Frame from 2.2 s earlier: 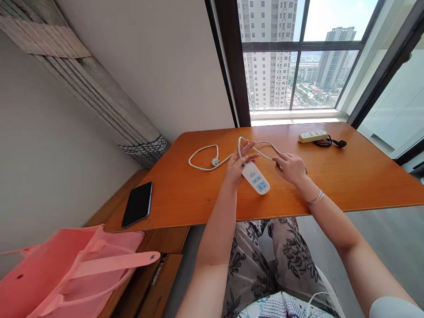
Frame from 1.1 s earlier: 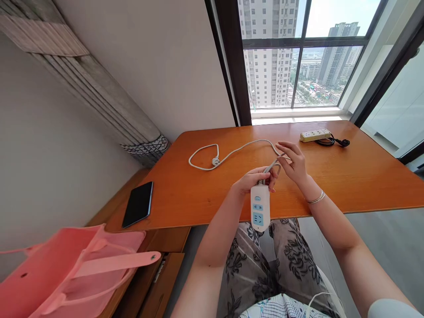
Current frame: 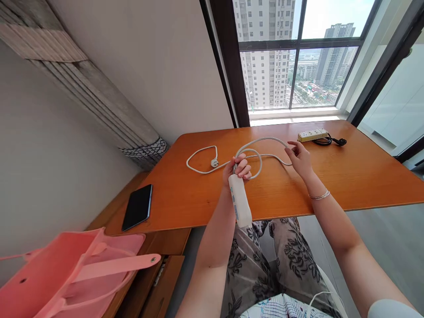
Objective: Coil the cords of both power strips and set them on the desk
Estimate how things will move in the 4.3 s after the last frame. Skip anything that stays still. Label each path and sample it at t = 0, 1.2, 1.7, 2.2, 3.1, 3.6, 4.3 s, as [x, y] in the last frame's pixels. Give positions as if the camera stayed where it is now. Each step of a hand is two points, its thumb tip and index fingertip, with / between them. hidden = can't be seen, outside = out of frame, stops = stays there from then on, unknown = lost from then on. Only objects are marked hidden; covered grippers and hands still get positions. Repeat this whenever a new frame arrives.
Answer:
white power strip with blue sockets and white cord: [240, 201] [262, 196] [259, 205] [265, 274] [252, 260] [257, 253] [264, 265]
left hand: [234, 152]/[237, 164] [266, 180]/[260, 182] [275, 179]/[274, 179] [277, 212]/[282, 211] [260, 199]/[260, 201] [264, 191]/[270, 203] [265, 199]/[270, 199]
right hand: [284, 148]/[285, 145] [276, 192]/[265, 187] [286, 191]/[279, 187] [276, 186]/[271, 183] [291, 172]/[287, 193] [287, 174]/[290, 192] [286, 182]/[272, 175]

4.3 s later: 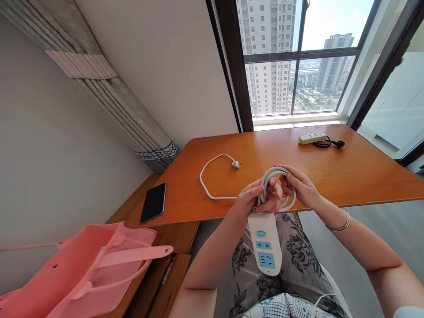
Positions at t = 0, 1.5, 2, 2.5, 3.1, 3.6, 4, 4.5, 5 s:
white power strip with blue sockets and white cord: [265, 241] [261, 207] [260, 197] [267, 217] [260, 256] [253, 255] [255, 221] [251, 215] [258, 204]
left hand: [266, 186]/[271, 187] [221, 160]/[239, 177] unknown
right hand: [284, 175]/[273, 170] [275, 190]/[273, 182] [288, 192]/[276, 188] [283, 210]/[276, 206] [278, 209]/[271, 192] [286, 178]/[276, 179] [280, 194]/[278, 182] [288, 197]/[280, 187] [292, 212]/[282, 206]

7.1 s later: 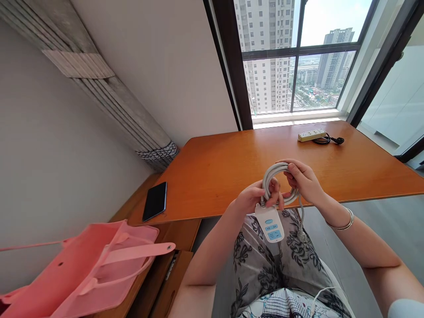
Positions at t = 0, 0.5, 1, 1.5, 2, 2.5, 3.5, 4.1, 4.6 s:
white power strip with blue sockets and white cord: [270, 223] [274, 229] [278, 225] [267, 205] [258, 189] [263, 222] [265, 249] [268, 223] [275, 197]
left hand: [267, 193]/[275, 192] [267, 175]/[271, 186] [263, 178]/[269, 185] [249, 172]/[252, 177] [260, 176]/[264, 165] [276, 197]/[288, 195] [267, 195]/[266, 195] [274, 176]/[275, 178] [255, 159]/[255, 164]
right hand: [287, 164]/[276, 166] [284, 165]/[270, 167] [286, 171]/[278, 179] [280, 193]/[274, 187] [286, 203]/[274, 193] [279, 204]/[280, 205] [283, 189]/[273, 175] [280, 175]/[274, 165] [277, 210]/[275, 188]

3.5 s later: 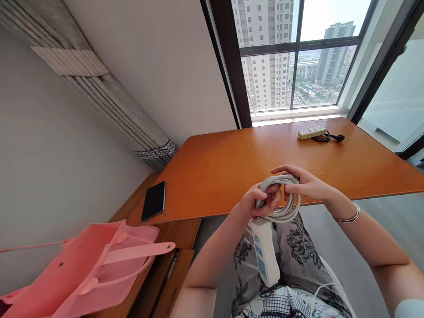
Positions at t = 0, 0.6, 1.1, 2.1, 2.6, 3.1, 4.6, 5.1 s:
white power strip with blue sockets and white cord: [264, 250] [268, 222] [274, 196] [280, 176] [279, 179] [282, 181] [348, 157] [348, 159]
left hand: [266, 195]/[265, 194] [274, 175]/[274, 177] [254, 158]/[254, 163] [270, 173]/[272, 170] [269, 173]/[273, 173] [265, 172]/[278, 171] [276, 177]/[275, 176] [276, 178]/[276, 176]
right hand: [282, 188]/[272, 174] [279, 174]/[274, 163] [277, 209]/[275, 187] [285, 167]/[278, 172] [284, 171]/[281, 174] [287, 174]/[283, 178] [354, 152]/[349, 155] unknown

